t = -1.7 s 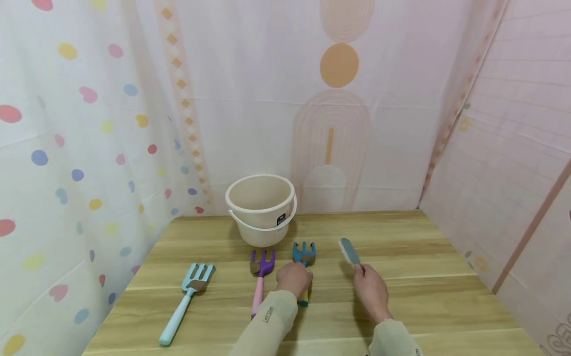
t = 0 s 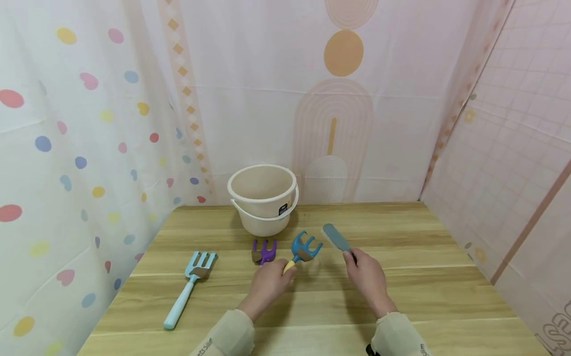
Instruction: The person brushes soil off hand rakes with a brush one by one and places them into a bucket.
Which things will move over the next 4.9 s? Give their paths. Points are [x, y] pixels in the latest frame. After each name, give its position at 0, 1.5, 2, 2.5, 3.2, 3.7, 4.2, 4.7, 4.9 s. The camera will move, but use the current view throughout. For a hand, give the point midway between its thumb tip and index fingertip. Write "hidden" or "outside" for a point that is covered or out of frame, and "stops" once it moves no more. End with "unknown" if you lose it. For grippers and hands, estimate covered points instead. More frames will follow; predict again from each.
teal hand rake with yellow handle: [294, 261] [301, 271] [302, 271] [301, 271] [300, 273] [303, 273] stops
gray-green cleaning brush: [344, 246] [323, 261] [322, 258] [325, 255] [321, 258] [330, 249] [326, 259] [333, 252] [337, 252]
left hand: [279, 270] [280, 280] [282, 281] [281, 281] [280, 282] [282, 282] stops
right hand: [331, 256] [315, 267] [313, 261] [315, 262] [312, 264] [319, 258] [316, 266] [321, 261] [325, 261]

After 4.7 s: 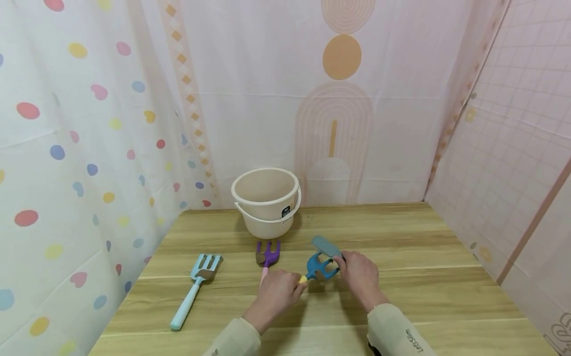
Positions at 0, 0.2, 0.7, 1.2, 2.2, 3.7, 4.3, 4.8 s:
teal hand rake with yellow handle: [308, 277] [307, 277] [302, 272] [300, 268] [300, 270] [302, 262] stops
gray-green cleaning brush: [335, 253] [339, 253] [341, 249] [324, 265] [330, 259] stops
left hand: [288, 287] [288, 287] [284, 281] [281, 277] [281, 278] [284, 272] stops
right hand: [324, 262] [328, 262] [331, 260] [314, 271] [318, 269] [315, 265] stops

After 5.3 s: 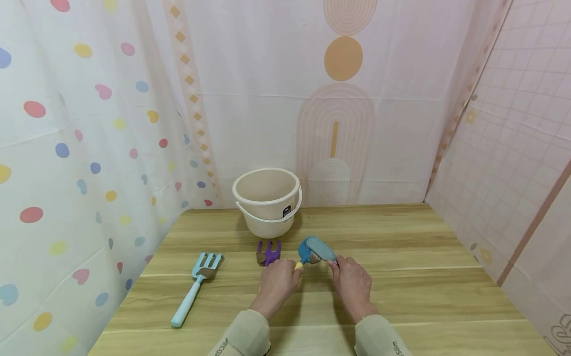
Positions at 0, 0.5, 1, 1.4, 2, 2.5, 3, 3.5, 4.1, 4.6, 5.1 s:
gray-green cleaning brush: [330, 256] [336, 253] [330, 259] [335, 257] [330, 260] [336, 257] [342, 256] [338, 254] [343, 257] [331, 255] [327, 259]
right hand: [319, 261] [322, 260] [319, 265] [324, 266] [320, 263] [324, 263] [331, 261] [326, 261] [333, 264] [317, 259] [316, 262]

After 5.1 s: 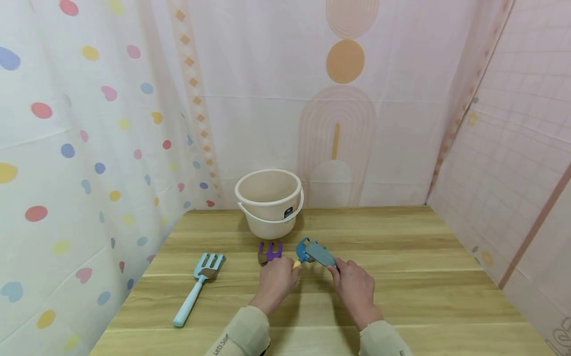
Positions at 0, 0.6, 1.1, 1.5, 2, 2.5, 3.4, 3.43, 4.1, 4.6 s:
gray-green cleaning brush: [328, 260] [331, 260] [335, 258] [326, 264] [327, 263] [328, 262] [343, 258] [344, 257] [332, 264] [337, 260]
right hand: [317, 264] [323, 264] [323, 265] [317, 271] [317, 269] [318, 269] [332, 268] [332, 268] [322, 271] [326, 270]

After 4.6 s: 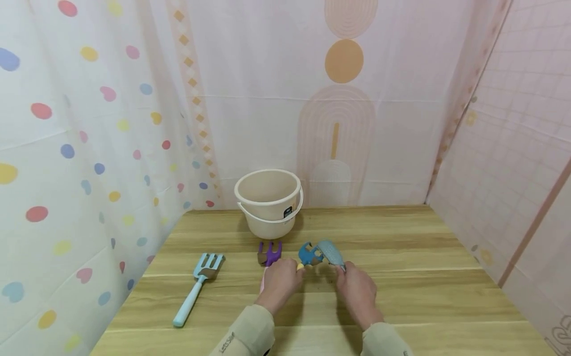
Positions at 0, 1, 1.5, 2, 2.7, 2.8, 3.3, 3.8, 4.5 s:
gray-green cleaning brush: [336, 259] [339, 261] [325, 265] [330, 262] [332, 260] [332, 260] [332, 260] [339, 257] [332, 261]

